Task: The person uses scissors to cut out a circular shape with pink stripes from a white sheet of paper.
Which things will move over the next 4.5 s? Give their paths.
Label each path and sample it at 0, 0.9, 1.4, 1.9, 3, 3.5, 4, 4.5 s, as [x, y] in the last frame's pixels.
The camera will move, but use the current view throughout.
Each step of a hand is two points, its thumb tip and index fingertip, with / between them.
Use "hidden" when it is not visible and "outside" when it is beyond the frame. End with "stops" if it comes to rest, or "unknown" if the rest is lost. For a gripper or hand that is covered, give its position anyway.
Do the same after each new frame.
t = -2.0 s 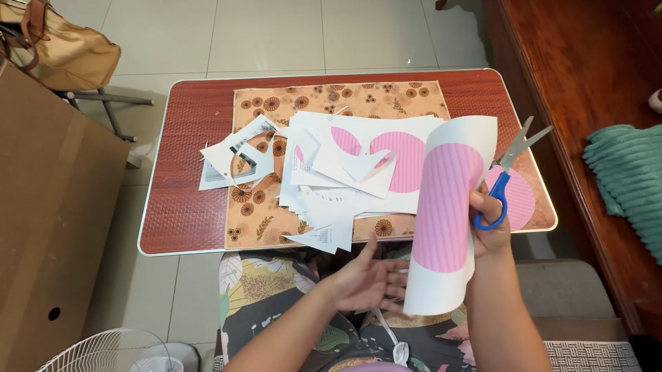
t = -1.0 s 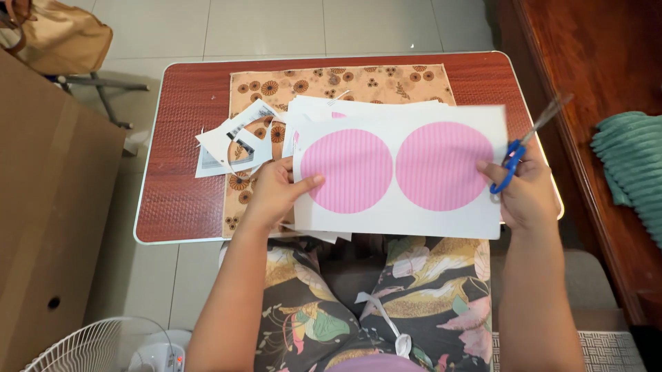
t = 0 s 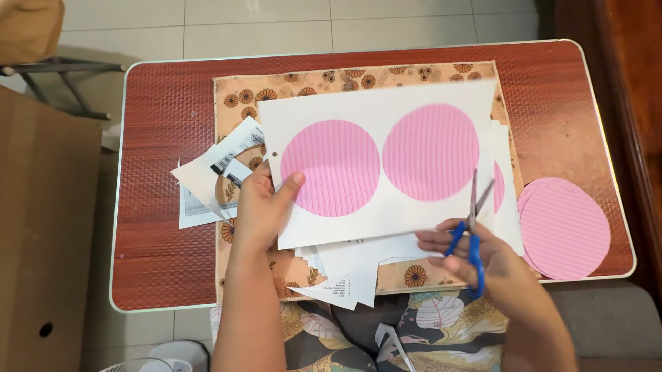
blue-handled scissors: [471, 229] [431, 236] [406, 241] [402, 237] [395, 224] [390, 225] [386, 218] [384, 214]
white hole-punched sheet with pink striped circle: [378, 163] [375, 162] [356, 128] [345, 140] [365, 124] [364, 124] [368, 129] [372, 135]
left hand: [302, 175]/[298, 160] [325, 194]/[311, 156] [301, 180]/[280, 144] [305, 179]/[288, 145] [311, 167]/[295, 135] [309, 165]/[295, 134] [312, 166]/[300, 135] [314, 168]/[304, 137]
right hand: [447, 262]/[441, 228] [424, 264]/[412, 230] [411, 264]/[397, 237] [407, 255]/[397, 236] [399, 243]/[389, 225] [394, 247]/[388, 225] [385, 236]/[381, 219] [383, 230]/[379, 214]

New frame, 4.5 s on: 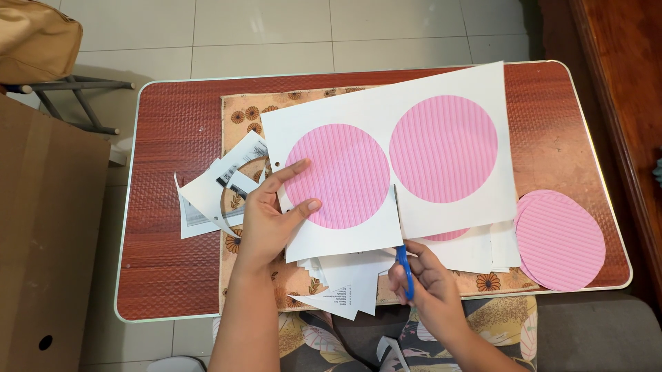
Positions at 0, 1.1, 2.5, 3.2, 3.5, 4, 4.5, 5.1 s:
blue-handled scissors: [400, 246] [404, 238] [402, 229] [396, 221] [396, 218] [395, 218] [394, 214] [402, 216]
white hole-punched sheet with pink striped circle: [388, 163] [389, 170] [392, 177] [383, 188] [381, 190] [366, 200] [353, 207] [344, 212]
left hand: [320, 204]/[308, 165] [323, 207]/[312, 167] [323, 212]/[314, 172] [318, 217]/[312, 177] [316, 214]/[312, 178] [320, 219]/[315, 180] [320, 227]/[314, 185] [327, 231]/[324, 190]
right hand: [400, 268]/[394, 244] [400, 257]/[399, 225] [400, 248]/[393, 226] [395, 242]/[392, 220] [395, 241]/[392, 218] [394, 236]/[386, 218] [393, 239]/[389, 211] [396, 227]/[394, 204]

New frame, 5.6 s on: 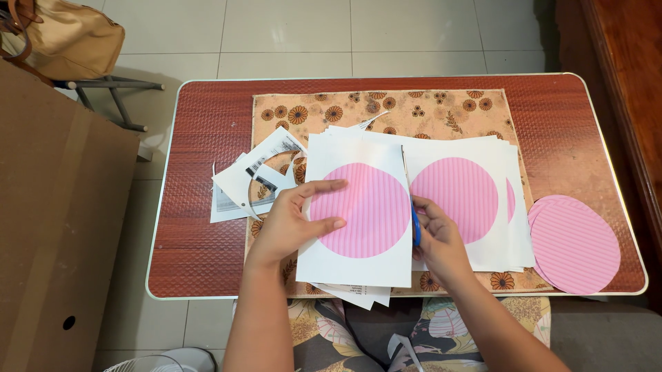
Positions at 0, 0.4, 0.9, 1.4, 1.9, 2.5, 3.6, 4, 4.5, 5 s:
blue-handled scissors: [413, 207] [411, 215] [428, 169] [469, 173] [462, 175] [416, 197] [424, 200] stops
white hole-punched sheet with pink striped circle: [358, 210] [355, 214] [362, 210] [387, 169] [371, 171] [364, 127] [379, 133] stops
left hand: [343, 227]/[343, 186] [339, 227]/[340, 188] [348, 211]/[324, 141] [363, 204]/[360, 182] [349, 205]/[340, 188] [351, 182]/[346, 178] [376, 193]/[366, 183] [380, 195]/[369, 182] [379, 196]/[368, 180] [379, 195]/[366, 174]
right hand: [408, 219]/[403, 201] [404, 214]/[402, 197] [409, 195]/[419, 173] [435, 180]/[457, 171] [428, 189]/[451, 172] [404, 222]/[403, 202] [408, 225]/[407, 202] [410, 224]/[408, 202] stops

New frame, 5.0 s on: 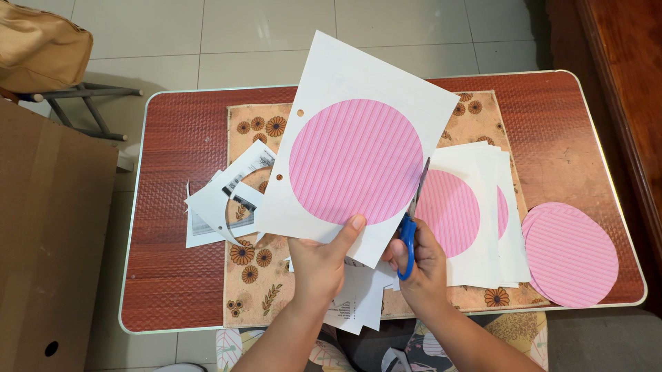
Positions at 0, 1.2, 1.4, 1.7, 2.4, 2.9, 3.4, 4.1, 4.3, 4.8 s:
blue-handled scissors: [410, 217] [409, 214] [408, 212] [407, 212] [397, 215] [390, 220] [386, 226] [405, 209] [417, 208] [425, 208]
white hole-punched sheet with pink striped circle: [355, 156] [352, 159] [350, 159] [347, 173] [348, 171] [341, 178] [338, 174] [346, 149] [351, 148] [364, 156]
left hand: [358, 221]/[344, 197] [356, 222]/[339, 198] [355, 221]/[338, 197] [354, 219]/[335, 194] [337, 205]/[317, 182] [337, 212]/[325, 186] [323, 205]/[319, 189] [337, 208]/[329, 190] [342, 213]/[331, 195] [351, 223]/[342, 200]
right hand: [396, 241]/[391, 223] [397, 237]/[391, 223] [397, 237]/[392, 220] [394, 236]/[392, 217] [397, 226]/[380, 227] [391, 230]/[378, 225] [387, 233]/[380, 228] [401, 232]/[389, 209] [411, 235]/[399, 208] [421, 236]/[407, 206]

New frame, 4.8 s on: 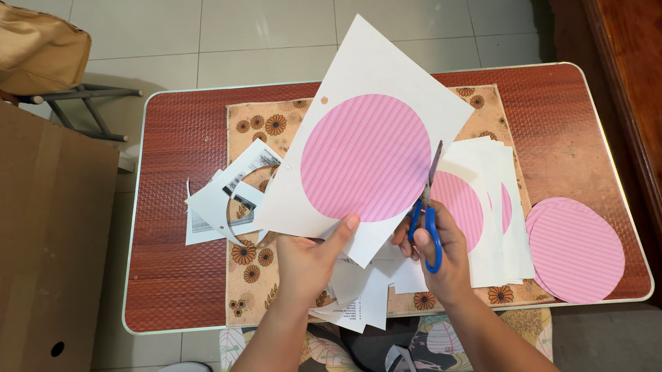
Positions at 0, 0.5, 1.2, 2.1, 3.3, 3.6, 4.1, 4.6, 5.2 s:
white hole-punched sheet with pink striped circle: [364, 152] [368, 153] [362, 152] [354, 152] [359, 157] [355, 156] [349, 157] [361, 163] [356, 163]
left hand: [352, 219]/[343, 196] [352, 221]/[342, 197] [345, 221]/[334, 193] [335, 219]/[326, 192] [338, 222]/[329, 197] [333, 221]/[326, 196] [328, 219]/[321, 195] [342, 220]/[332, 200] [338, 220]/[322, 192]
right hand: [422, 232]/[408, 201] [425, 237]/[411, 209] [418, 238]/[410, 211] [408, 236]/[405, 213] [416, 232]/[407, 212] [413, 233]/[404, 211] [406, 232]/[400, 215] [417, 237]/[403, 218] [415, 233]/[405, 210]

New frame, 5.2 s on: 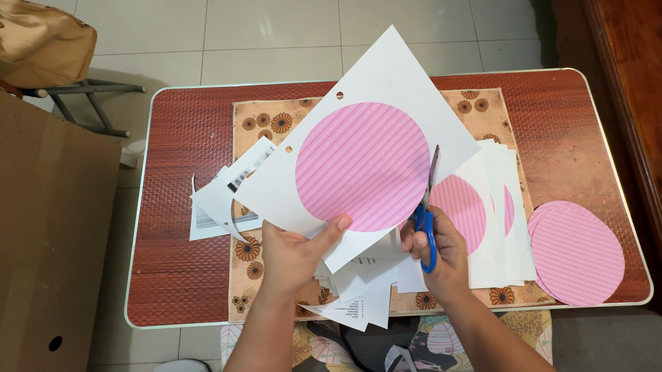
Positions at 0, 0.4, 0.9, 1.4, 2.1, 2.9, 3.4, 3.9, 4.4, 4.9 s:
left hand: [343, 218]/[327, 190] [338, 216]/[323, 188] [335, 214]/[321, 187] [333, 213]/[324, 194] [338, 222]/[327, 193] [330, 219]/[319, 191] [334, 207]/[330, 196] [336, 211]/[330, 201] stops

